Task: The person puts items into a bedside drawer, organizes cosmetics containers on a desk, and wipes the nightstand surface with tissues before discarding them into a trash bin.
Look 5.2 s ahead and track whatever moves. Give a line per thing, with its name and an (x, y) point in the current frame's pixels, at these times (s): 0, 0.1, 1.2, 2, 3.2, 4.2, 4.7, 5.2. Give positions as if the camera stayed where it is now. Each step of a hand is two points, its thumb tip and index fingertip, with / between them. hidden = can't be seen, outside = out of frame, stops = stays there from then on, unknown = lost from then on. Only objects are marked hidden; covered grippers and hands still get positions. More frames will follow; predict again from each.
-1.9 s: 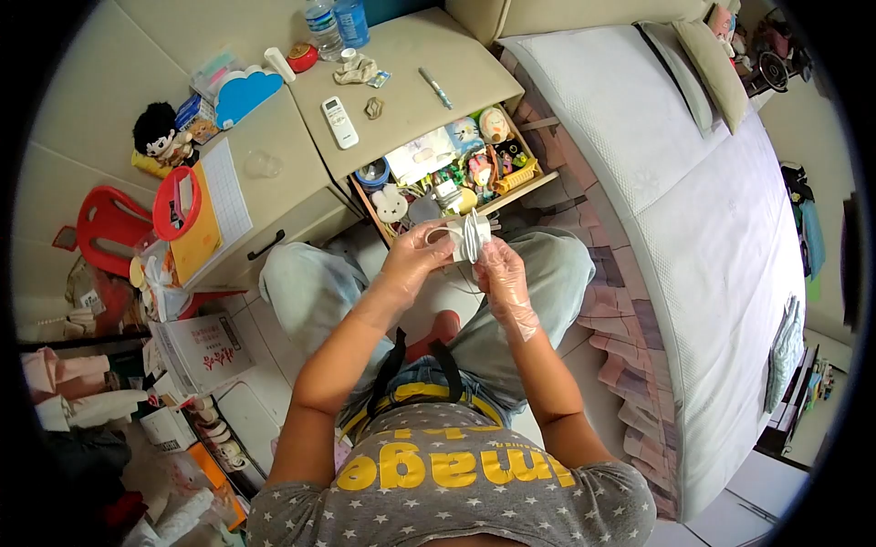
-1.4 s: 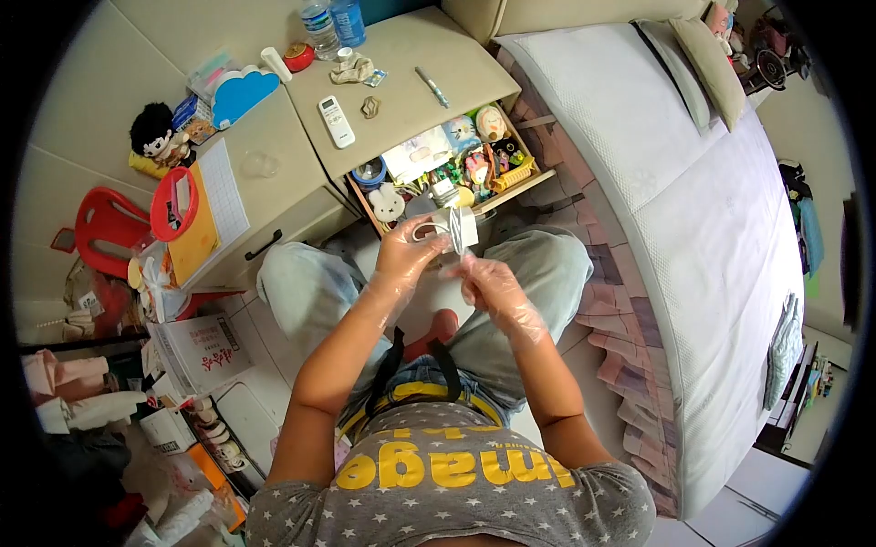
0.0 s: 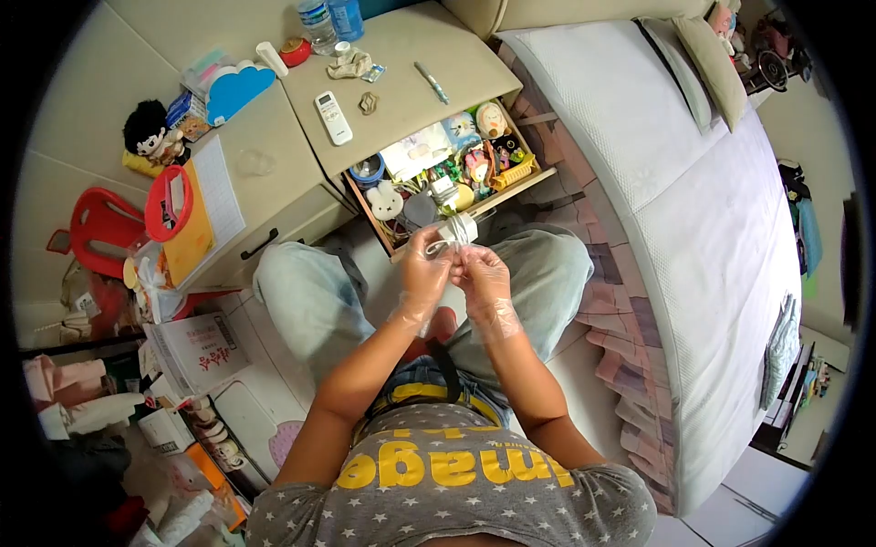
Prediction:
white charger with wound cable: (458, 230) (458, 228) (460, 198) (451, 205) (464, 170) stops
left hand: (452, 247)/(441, 231) (455, 247)/(443, 229) (474, 241)/(454, 207) (446, 217)/(452, 211) (412, 199)/(416, 197) (422, 237)/(423, 239) (428, 235)/(429, 234) (418, 253)/(424, 232)
right hand: (466, 249)/(463, 253) (467, 247)/(466, 251) (461, 215)/(485, 207) (461, 220)/(472, 202) (463, 170)/(469, 173) (461, 176)/(472, 172) (469, 179)/(474, 177) (490, 199)/(496, 198)

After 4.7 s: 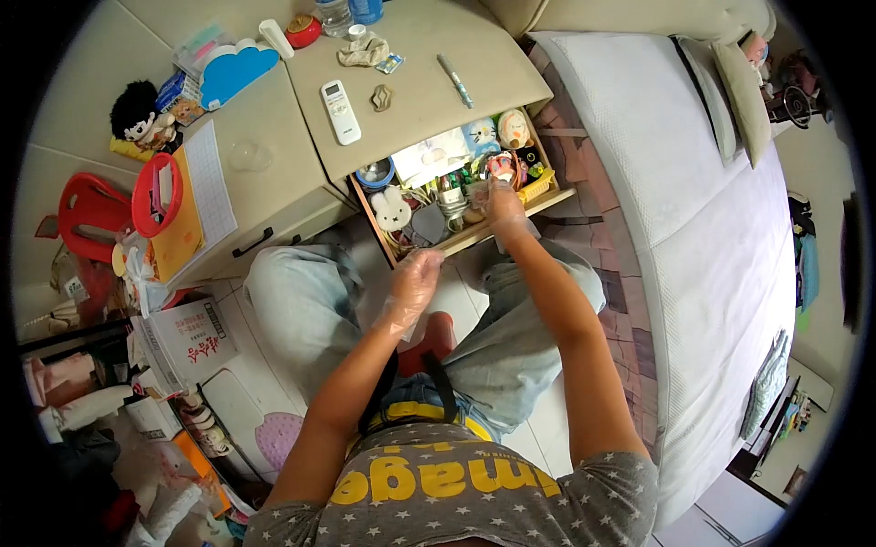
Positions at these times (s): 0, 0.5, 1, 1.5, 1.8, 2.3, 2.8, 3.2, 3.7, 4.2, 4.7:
beige nightstand drawer: (457, 183) (460, 182) (460, 179) (453, 157) (440, 150) stops
left hand: (439, 259)/(439, 256) (424, 272)/(433, 251) (418, 261)/(416, 225) (406, 213)/(384, 178) (396, 177)/(368, 148) (411, 147)/(377, 118) (416, 155)/(384, 125) (410, 155)/(377, 130) (418, 160)/(383, 138) (378, 145)/(412, 146) (408, 191)/(410, 151)
right hand: (485, 192)/(490, 189) (506, 219)/(513, 218) (489, 234)/(495, 209) (463, 196)/(479, 168) (448, 159)/(462, 133) (381, 246)/(403, 223) (365, 289)/(370, 278) (389, 249)/(409, 235) (394, 255)/(394, 246) (378, 266)/(385, 260) (366, 268)/(371, 262)

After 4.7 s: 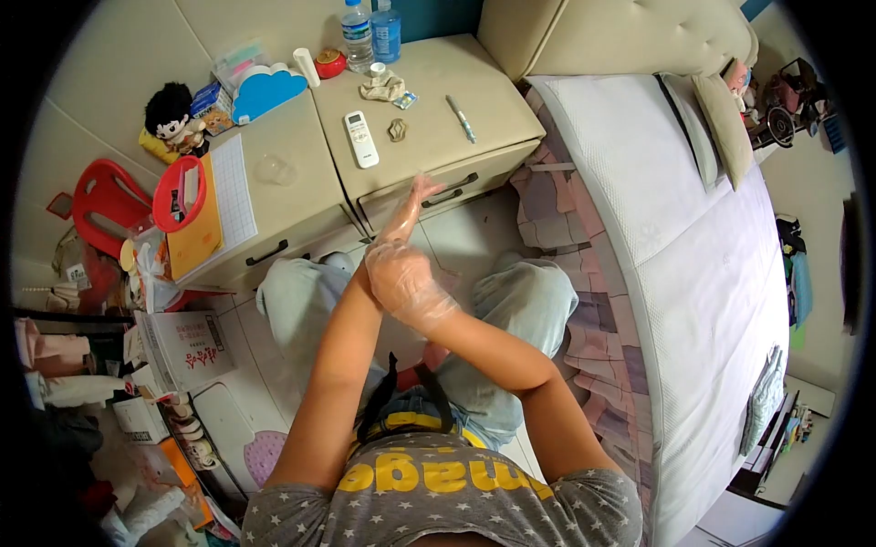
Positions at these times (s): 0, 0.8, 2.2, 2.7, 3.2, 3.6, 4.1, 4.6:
left hand: (424, 203)/(425, 172) (357, 173)/(399, 146) (350, 192)/(380, 159) (349, 191)/(379, 158) (347, 186)/(375, 153) (348, 180)/(376, 149) (345, 169)/(383, 145) (338, 170)/(385, 146)
right hand: (383, 268)/(387, 263) (388, 276)/(409, 262) (403, 251)/(408, 241) (396, 264)/(395, 260) (390, 257)/(396, 254) (401, 265)/(396, 261) (387, 278)/(381, 269) (388, 268)/(405, 254)

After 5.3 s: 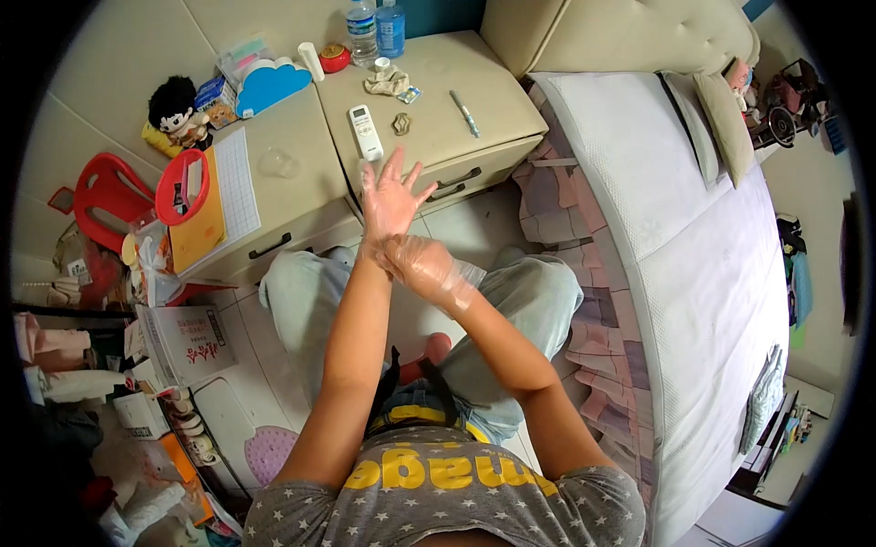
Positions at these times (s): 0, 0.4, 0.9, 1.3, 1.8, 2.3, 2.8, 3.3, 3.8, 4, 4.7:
beige nightstand drawer: (457, 174) (457, 174) (457, 174) (457, 174) (457, 174) (457, 174) (457, 174) (449, 176) (464, 184) (460, 191) (459, 191)
small blue and white packet: (409, 94) (409, 94) (409, 94) (405, 90) (431, 156) (432, 165) (435, 169) (459, 192) (471, 222) (479, 235) (500, 178)
left hand: (364, 163)/(403, 148) (370, 161)/(401, 156) (355, 128)/(375, 124) (331, 112)/(380, 116) (427, 158)/(430, 155) (428, 161)/(431, 164) (434, 171)/(434, 171) (438, 202)/(436, 181) (433, 198)/(430, 184) (433, 224)/(435, 213) (448, 212)/(448, 197)
right hand: (390, 263)/(395, 257) (383, 254)/(390, 248) (420, 113)/(414, 96) (415, 104)/(412, 94) (433, 157)/(439, 154) (439, 159)/(437, 162) (438, 165)/(436, 170) (464, 195)/(465, 191) (476, 215)/(475, 212) (483, 228)/(481, 224) (500, 180)/(505, 173)

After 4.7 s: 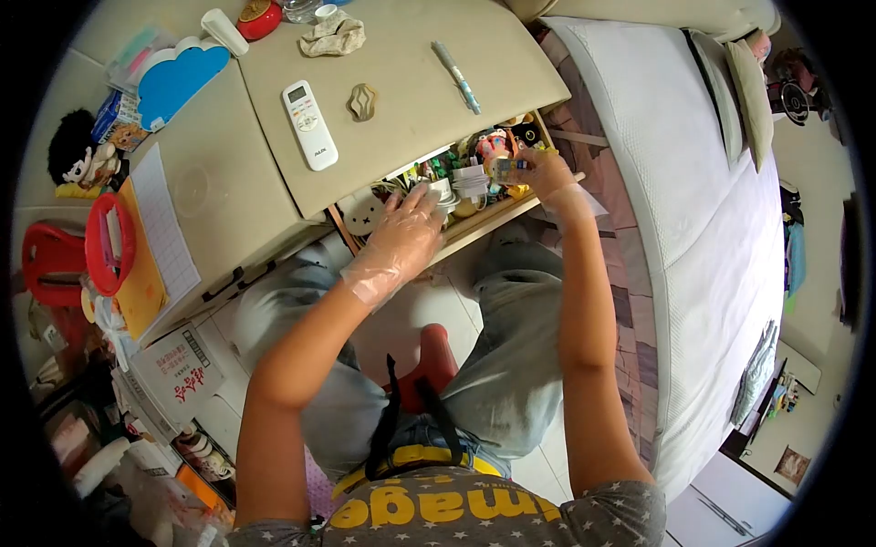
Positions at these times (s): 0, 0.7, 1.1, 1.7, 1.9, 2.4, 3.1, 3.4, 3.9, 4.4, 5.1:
beige nightstand drawer: (452, 198) (452, 198) (452, 198) (452, 198) (457, 192) (458, 166) (435, 162) stops
white remote control: (309, 126) (309, 126) (309, 126) (309, 126) (309, 126) (309, 126) (309, 126) (309, 126) (306, 115) (313, 120) (492, 9)
left hand: (442, 235)/(440, 211) (431, 227)/(449, 208) (430, 234)/(445, 208) (448, 260)/(461, 216) (444, 255)/(468, 214) (450, 234)/(460, 196) (403, 212)/(396, 186) (405, 207)/(409, 187) (313, 168)/(285, 132) (301, 173)/(276, 132) (334, 147)/(311, 117)
right hand: (510, 174)/(515, 161) (517, 172)/(511, 166) (499, 182)/(499, 171) (552, 178)/(550, 170) (530, 223)/(531, 227) (497, 181)/(497, 178) (466, 156)/(481, 131) (463, 156)/(480, 131) (314, 139)/(326, 110) (324, 145)/(334, 111) (506, 12)/(509, 10)

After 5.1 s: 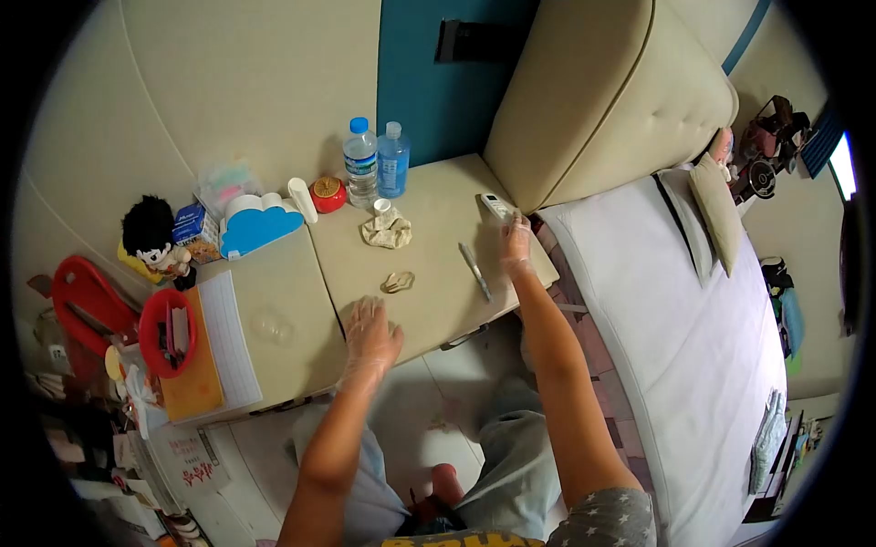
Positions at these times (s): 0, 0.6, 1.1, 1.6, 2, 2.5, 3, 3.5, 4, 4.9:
white remote control: (501, 211) (490, 194) (494, 196) (494, 196) (494, 196) (494, 196) (494, 196) (494, 196) (494, 196) hidden
crumpled tissue: (386, 230) (386, 230) (382, 231) (388, 291) (362, 315) (269, 356) (287, 326) (299, 322) (312, 318) (312, 318)
clear plastic cup: (272, 327) (272, 327) (272, 327) (272, 327) (272, 327) (272, 327) (362, 303) (416, 321) (459, 383) (435, 397)
left hand: (394, 326)/(377, 300) (383, 317)/(369, 295) (386, 320)/(374, 296) (377, 294)/(366, 274) (362, 320)/(368, 311) (261, 346)/(264, 337) (294, 328)/(294, 321) (341, 323)/(315, 287) (471, 402)/(467, 357) (452, 403)/(447, 372)
right hand: (511, 217)/(513, 211) (495, 215)/(508, 199) (394, 239)/(403, 216) (392, 308)/(391, 289) (400, 290)/(401, 272) (298, 351)/(302, 308) (344, 320)/(364, 280) (405, 337)/(432, 299) (494, 383)/(502, 360) (456, 405)/(463, 406)

